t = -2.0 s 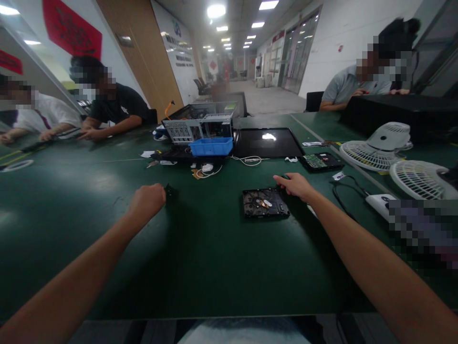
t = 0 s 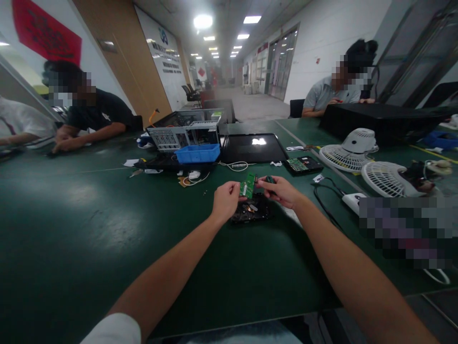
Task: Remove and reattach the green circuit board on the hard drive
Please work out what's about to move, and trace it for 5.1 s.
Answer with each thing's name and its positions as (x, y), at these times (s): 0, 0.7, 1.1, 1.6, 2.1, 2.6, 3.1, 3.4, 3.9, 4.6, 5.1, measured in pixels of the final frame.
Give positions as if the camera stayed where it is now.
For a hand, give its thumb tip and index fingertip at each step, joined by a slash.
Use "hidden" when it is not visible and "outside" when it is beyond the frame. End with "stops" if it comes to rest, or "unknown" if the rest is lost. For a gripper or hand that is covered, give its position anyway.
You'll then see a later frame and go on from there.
green circuit board: (248, 186) (266, 187) (264, 191) (264, 192) (263, 192) (263, 191) (262, 191) (261, 190) (262, 193) (264, 185) (264, 189)
dark-handled screwdriver: (270, 183) (282, 190) stops
left hand: (241, 182)/(244, 185) (228, 189)/(229, 187) (230, 195)/(230, 191) (231, 197)/(233, 193) (232, 195)/(234, 193) (232, 193)/(234, 192) (232, 190)/(234, 192) (232, 189)/(235, 192) (251, 226)/(241, 192) (248, 217)/(240, 187) (258, 220)/(259, 213)
right hand: (259, 182)/(260, 182) (273, 180)/(276, 180) (272, 181)/(275, 181) (271, 182)/(274, 183) (269, 183)/(273, 182) (269, 183)/(273, 183) (269, 183)/(273, 183) (269, 183)/(273, 183) (266, 185)/(271, 183) (272, 180)/(277, 180) (270, 179)/(274, 177)

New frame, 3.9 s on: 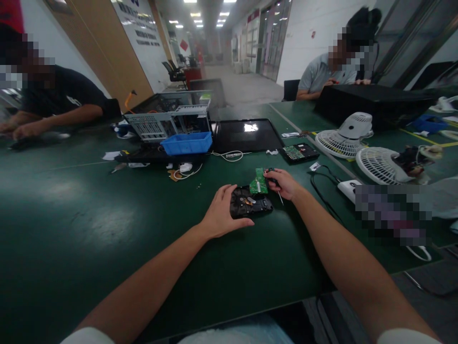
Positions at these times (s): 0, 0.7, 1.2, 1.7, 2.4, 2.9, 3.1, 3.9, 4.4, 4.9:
black hard drive: (250, 202) (247, 195) (245, 195) (245, 192) stops
left hand: (249, 218)/(237, 184) (246, 209)/(236, 179) (256, 212)/(257, 205) (249, 203)/(235, 180) (250, 212)/(255, 205) (253, 214)/(257, 208) (258, 216)/(262, 203) (262, 216)/(262, 197) stops
right hand: (264, 175)/(268, 173) (269, 170)/(274, 170) (268, 170)/(271, 167) (263, 177)/(265, 168) (263, 178)/(264, 170) (261, 181)/(261, 173) (261, 180)/(260, 173) (259, 183)/(260, 177) stops

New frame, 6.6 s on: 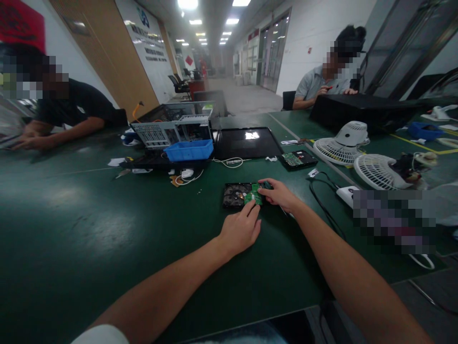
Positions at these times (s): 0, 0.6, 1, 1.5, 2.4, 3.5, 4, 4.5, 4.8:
dark-handled screwdriver: (269, 187) (270, 188) (270, 187) (271, 186) (273, 184) (273, 185) (277, 186) (282, 181) (283, 178)
left hand: (260, 220)/(261, 204) (255, 217)/(254, 201) (255, 216)/(254, 202) (255, 216)/(255, 202) (255, 216)/(254, 202) (253, 212)/(251, 197) (242, 211)/(236, 178) (245, 208)/(233, 180) (251, 208)/(232, 187)
right hand: (258, 190)/(257, 183) (258, 192)/(258, 183) (260, 190)/(259, 183) (261, 191)/(259, 183) (262, 186)/(265, 186) (262, 185)/(265, 188) (266, 186)/(270, 187) (271, 178)/(274, 182) (274, 175)/(276, 180)

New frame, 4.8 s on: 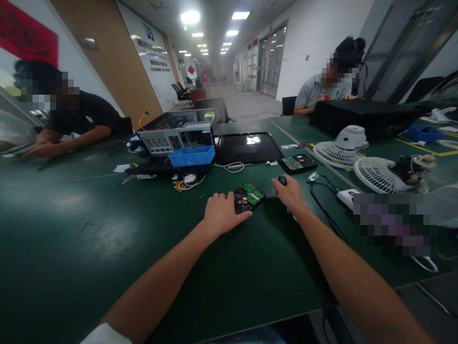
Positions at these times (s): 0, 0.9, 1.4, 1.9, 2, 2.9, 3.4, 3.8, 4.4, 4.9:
black hard drive: (246, 200) (253, 211) stops
dark-handled screwdriver: (283, 183) (272, 186) (277, 186) stops
left hand: (251, 212)/(233, 192) (230, 196)/(228, 197) (197, 194)/(198, 195) (201, 196)/(202, 196) (201, 196)/(202, 196) (198, 190)/(199, 191) (203, 192)/(204, 193) (202, 192)/(203, 194) (197, 191)/(198, 194) (198, 195)/(199, 193)
right hand: (274, 180)/(275, 184) (279, 168)/(272, 178) stops

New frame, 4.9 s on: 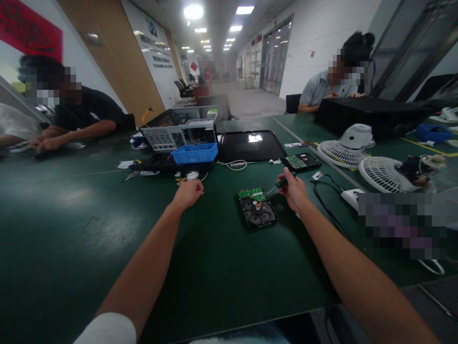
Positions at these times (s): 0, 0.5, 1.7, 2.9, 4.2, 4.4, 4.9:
left hand: (201, 192)/(202, 190) (200, 188)/(202, 188) (233, 192)/(234, 190) (235, 190)/(238, 190) (235, 193)/(239, 192) stops

